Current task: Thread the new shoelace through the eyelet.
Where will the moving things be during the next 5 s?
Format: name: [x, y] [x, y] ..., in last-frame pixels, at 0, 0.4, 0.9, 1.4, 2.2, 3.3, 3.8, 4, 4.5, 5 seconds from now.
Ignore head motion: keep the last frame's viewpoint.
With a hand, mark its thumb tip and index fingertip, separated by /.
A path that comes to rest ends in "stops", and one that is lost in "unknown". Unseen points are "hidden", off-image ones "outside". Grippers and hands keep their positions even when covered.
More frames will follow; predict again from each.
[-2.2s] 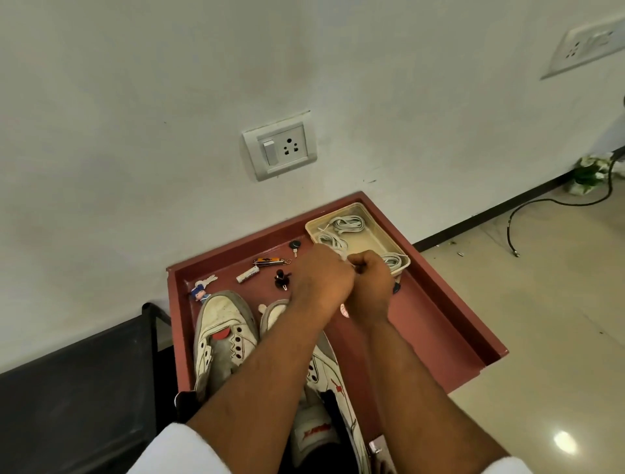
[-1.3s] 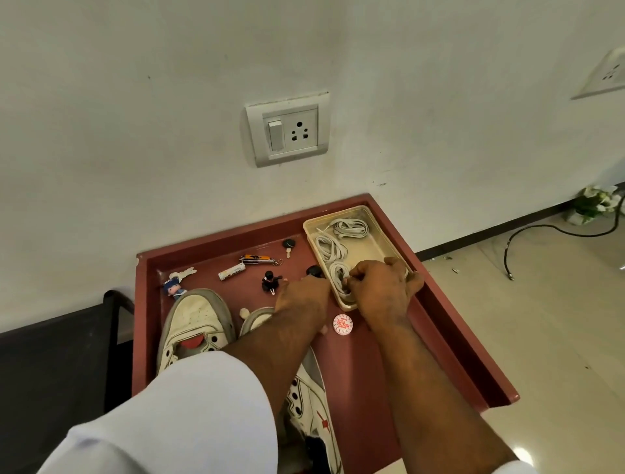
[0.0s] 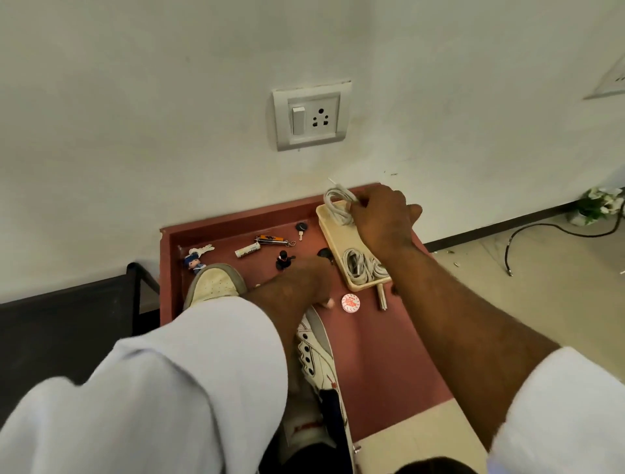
white shoelace: [339, 203] [281, 415] [300, 383] outside [223, 322] [118, 291] [170, 291] [174, 288] [185, 286] [191, 285]
white and navy sneaker: [215, 285] [215, 285] [215, 285] [215, 285] [215, 285] [215, 285] [215, 285] [215, 285] [215, 285] [170, 414]
left hand: [342, 295]/[320, 274] [256, 349]/[252, 333] [256, 393]/[247, 367] outside [144, 343]/[121, 302] [45, 275]/[57, 270] [184, 342]/[186, 327] [193, 339]/[193, 334] [177, 325]/[181, 330] [192, 330]/[193, 310]
right hand: [357, 196]/[351, 197] [295, 414]/[291, 435] [319, 371]/[319, 356] outside [220, 324]/[226, 323] [167, 337]/[172, 348] [194, 338]/[195, 336] [185, 339]/[191, 334] [207, 344]/[202, 329] [200, 343]/[198, 332]

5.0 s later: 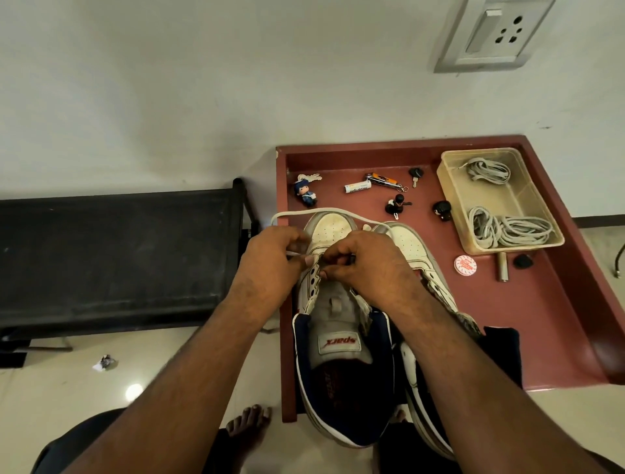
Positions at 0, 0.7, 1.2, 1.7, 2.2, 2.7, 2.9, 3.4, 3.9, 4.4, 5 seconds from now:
white shoelace: [317, 210] [314, 212] [316, 215] [317, 350] [354, 218] [348, 225] [288, 211] [292, 195] [321, 177] [318, 218] [352, 265]
left hand: [313, 255]/[312, 237] [309, 266]/[310, 276] [312, 267]/[305, 242] [315, 272]/[309, 256] [319, 218]/[329, 204] [331, 214]/[336, 215] [198, 179]/[200, 168] [200, 170]/[194, 160] [266, 165]/[273, 161] [278, 198]/[282, 199] [335, 267]/[341, 262]
right hand: [320, 270]/[316, 259] [311, 261]/[309, 260] [341, 304]/[345, 316] outside [383, 236]/[387, 234] [364, 236]/[367, 245] [402, 233]/[397, 247] [410, 227]/[406, 236] [405, 232]/[408, 245] [388, 261]/[397, 271] [372, 279]/[371, 280]

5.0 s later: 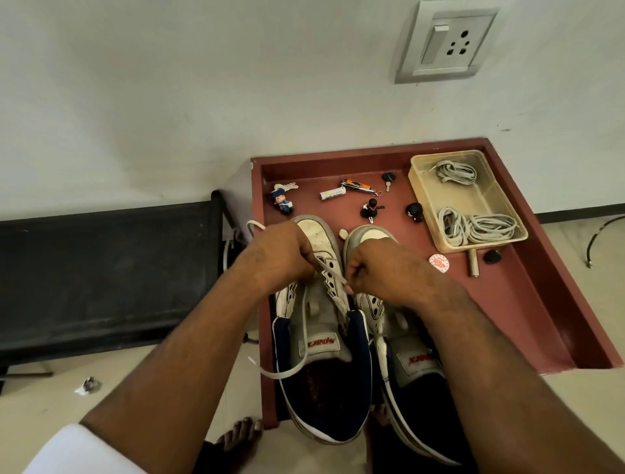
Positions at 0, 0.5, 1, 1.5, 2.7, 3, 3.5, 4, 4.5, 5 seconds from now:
white shoelace: [328, 270] [312, 237] [305, 325] [282, 358] [279, 381] [278, 322] [298, 249] [298, 239] [301, 240] [306, 225]
white and navy sneaker: [320, 330] [321, 333] [321, 329] [320, 340] [317, 354] [317, 354] [317, 354] [317, 354] [317, 354] [321, 343]
left hand: [311, 272]/[317, 268] [323, 266]/[331, 264] [323, 266]/[329, 264] [317, 287]/[315, 284] [253, 368]/[256, 360] [255, 285]/[238, 253] [314, 176]/[312, 150] [318, 152]/[331, 148] [284, 206]/[294, 198] [328, 272]/[273, 250]
right hand: [348, 282]/[347, 283] [341, 259]/[346, 254] [331, 260]/[333, 264] [359, 289]/[357, 284] [304, 387]/[303, 379] [317, 308]/[315, 291] [310, 189]/[309, 166] [313, 174]/[304, 147] [302, 187]/[294, 168] [306, 171]/[301, 158]

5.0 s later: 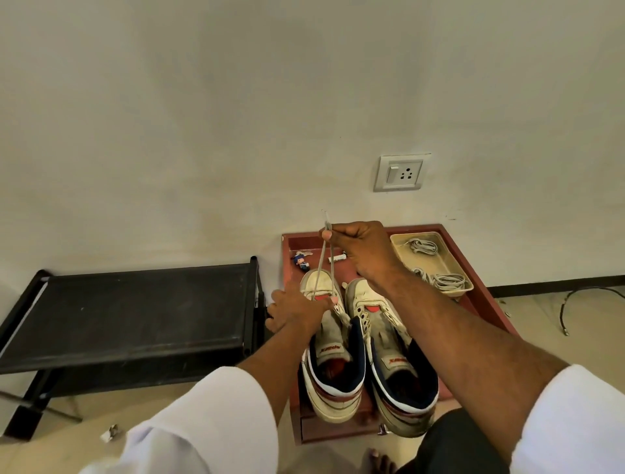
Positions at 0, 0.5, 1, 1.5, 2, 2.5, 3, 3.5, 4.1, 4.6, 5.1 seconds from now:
white shoelace: [323, 259] [329, 256] [339, 220] [335, 251] [329, 217] [320, 264] [318, 272] [324, 279] [335, 210] [329, 206] [321, 261]
left hand: [334, 300]/[298, 289] [334, 307]/[320, 310] [339, 309]/[320, 305] [359, 305]/[343, 274] [331, 274]/[339, 284] [327, 278]/[335, 294] [327, 288]/[333, 299] [344, 314]/[348, 308] [342, 307]/[340, 321] [346, 253]/[333, 259] [325, 246]/[331, 260]
right hand: [324, 233]/[322, 227] [331, 219]/[329, 218] [345, 156]/[340, 157] [316, 202]/[314, 207] [340, 139]/[336, 143] [329, 257]/[333, 273] [318, 270]/[322, 273] [331, 256]/[326, 254] [346, 135]/[342, 137] [339, 138]/[331, 140] [319, 284]/[315, 285]

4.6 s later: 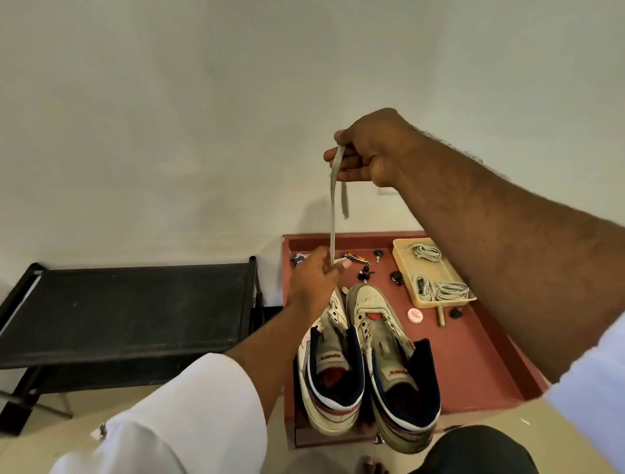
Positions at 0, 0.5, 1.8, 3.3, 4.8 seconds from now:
white shoelace: [333, 210] [322, 266] [331, 286] [331, 262] [285, 215]
left hand: [348, 259]/[334, 265] [327, 251]/[332, 266] [306, 304]/[339, 296] [327, 284]/[324, 291] [308, 79]/[300, 44]
right hand: [346, 140]/[337, 142] [319, 290]/[315, 291] [344, 304]/[340, 311] [344, 257]/[342, 267] [364, 209]/[360, 213]

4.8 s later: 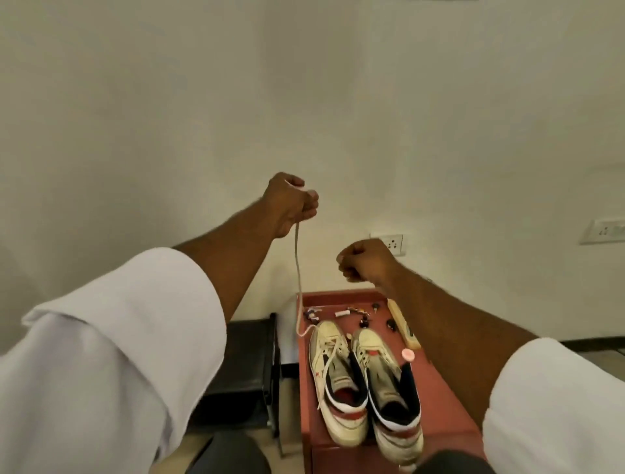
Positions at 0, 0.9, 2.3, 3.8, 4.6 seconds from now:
white shoelace: [298, 269] [286, 362] [347, 202] [333, 400] [332, 398]
left hand: [308, 200]/[303, 185] [293, 291]/[292, 295] [353, 77]/[348, 85] [334, 349]/[323, 351] [315, 352]/[318, 352]
right hand: [343, 264]/[341, 266] [304, 370]/[306, 371] [360, 80]/[360, 71] [334, 343]/[332, 331] [329, 350]/[331, 339]

